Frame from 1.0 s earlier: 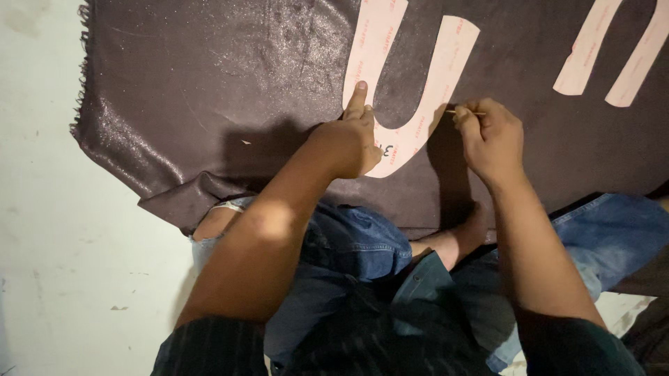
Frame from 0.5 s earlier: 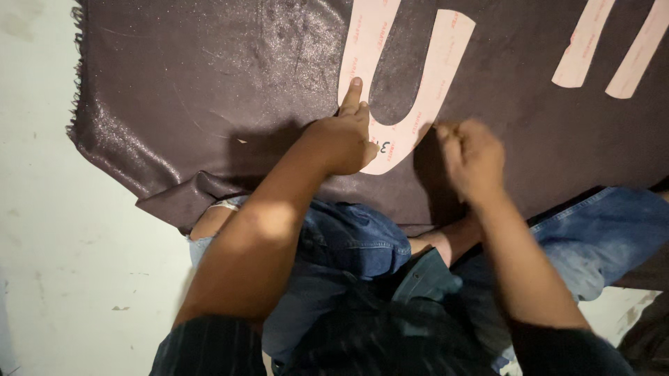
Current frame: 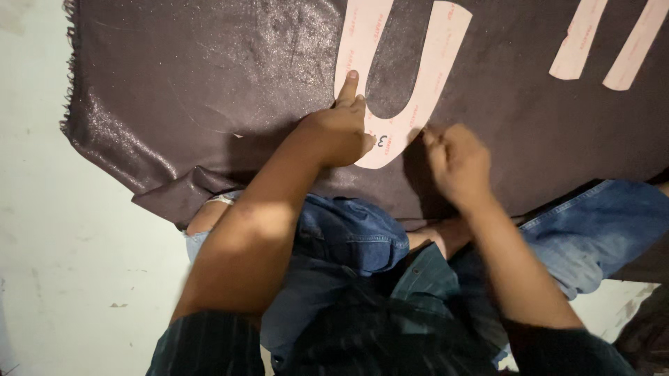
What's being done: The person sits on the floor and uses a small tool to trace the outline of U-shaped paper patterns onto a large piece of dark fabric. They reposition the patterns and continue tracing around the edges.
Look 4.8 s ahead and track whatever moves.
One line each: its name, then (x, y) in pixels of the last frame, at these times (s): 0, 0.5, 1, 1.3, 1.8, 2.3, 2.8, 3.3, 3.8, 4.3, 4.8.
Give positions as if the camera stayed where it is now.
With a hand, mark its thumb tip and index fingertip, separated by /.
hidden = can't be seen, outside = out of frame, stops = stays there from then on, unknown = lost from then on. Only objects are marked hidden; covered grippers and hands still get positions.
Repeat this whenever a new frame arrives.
thin yellow tracing tool: (435, 132) (425, 144) (395, 168) (421, 154) (445, 127) (395, 168) (406, 166) (388, 170) (371, 169) (391, 170) (431, 130)
left hand: (367, 140)/(355, 98) (369, 139)/(356, 97) (367, 135)/(356, 95) (365, 133)/(357, 96) (367, 134)/(356, 96) (365, 133)/(357, 98) (362, 132)/(358, 97) (360, 131)/(359, 95) (353, 126)/(362, 94) (350, 123)/(360, 93) (345, 130)/(353, 93)
right hand: (432, 134)/(436, 134) (422, 146)/(424, 144) (398, 169)/(399, 165) (416, 159)/(415, 154) (437, 131)/(440, 129) (395, 169)/(396, 163) (399, 169)/(399, 165) (387, 173)/(387, 168) (374, 173)/(371, 167) (395, 171)/(394, 165) (428, 132)/(426, 128)

